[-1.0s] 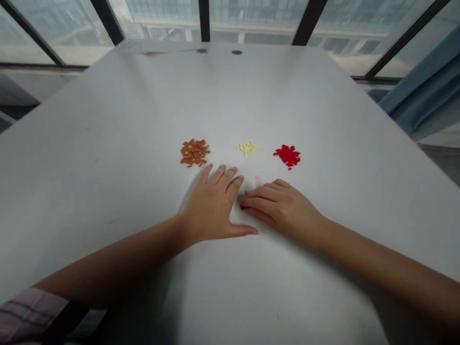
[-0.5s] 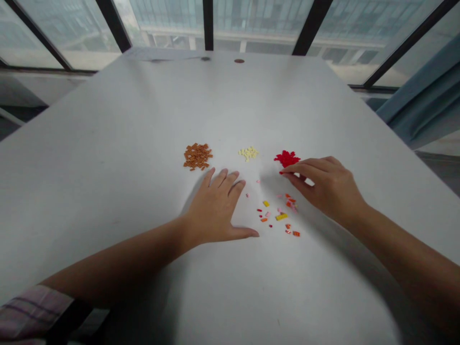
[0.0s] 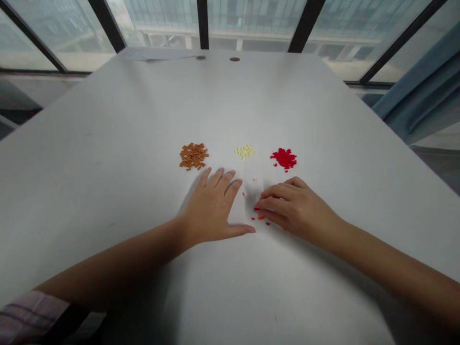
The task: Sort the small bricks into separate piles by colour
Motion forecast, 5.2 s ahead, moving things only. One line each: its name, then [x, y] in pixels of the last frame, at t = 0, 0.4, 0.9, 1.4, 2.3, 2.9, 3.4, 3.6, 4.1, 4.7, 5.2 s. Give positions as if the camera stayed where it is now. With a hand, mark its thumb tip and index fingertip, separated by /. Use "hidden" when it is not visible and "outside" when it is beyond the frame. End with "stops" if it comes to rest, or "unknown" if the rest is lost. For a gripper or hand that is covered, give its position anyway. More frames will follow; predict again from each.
small red brick: [256, 209] [280, 169] hidden hidden hidden hidden hidden hidden hidden hidden hidden
small red brick: [253, 218] [253, 218] [253, 218] [268, 187] hidden hidden hidden hidden hidden hidden hidden
small red brick: [267, 223] [267, 223] [267, 223] [267, 223] [267, 224] [283, 163] hidden hidden hidden hidden hidden
bunch of orange, yellow and pink bricks: [278, 213] [278, 213] [278, 213] [278, 213] [278, 213] [278, 213] [278, 213] [278, 213] [270, 232] [268, 226] [268, 226]
right hand: [258, 209]/[256, 209] [282, 169]/[281, 170] [267, 194]/[265, 193] [269, 186]/[266, 187] [264, 223]/[264, 219] [283, 160]/[285, 162] [284, 189]/[275, 188] [271, 191]/[254, 184] [260, 219]/[239, 210] [278, 192]/[264, 192] [221, 189]/[216, 194]

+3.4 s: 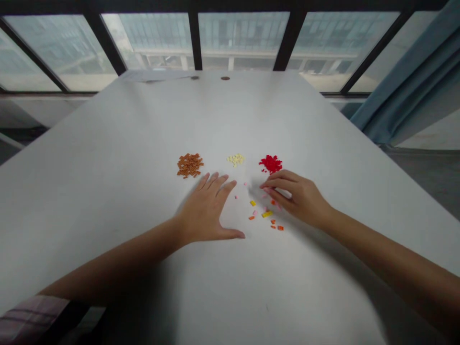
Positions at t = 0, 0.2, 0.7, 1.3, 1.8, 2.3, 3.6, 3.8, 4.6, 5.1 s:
small red brick: hidden [217, 193] [217, 193] [217, 193] [215, 191] [259, 169] hidden hidden hidden hidden
small red brick: hidden [216, 200] [216, 200] [216, 200] [216, 200] [216, 200] [277, 167] [275, 174] stops
bunch of orange, yellow and pink bricks: [266, 212] [266, 212] [259, 228] [258, 224] stops
left hand: [245, 240]/[235, 183] [232, 239]/[224, 184] [213, 223]/[215, 197] [217, 243]/[213, 192] [214, 238]/[210, 194] [214, 236]/[211, 195] stops
right hand: [266, 189]/[259, 189] [256, 191]/[243, 186] [245, 213]/[230, 208] [261, 191]/[251, 192] [214, 191]/[211, 197] [260, 169]/[257, 170] [282, 164]/[277, 166] [279, 177]/[275, 178] [247, 196]/[244, 200] [202, 163]/[199, 165]

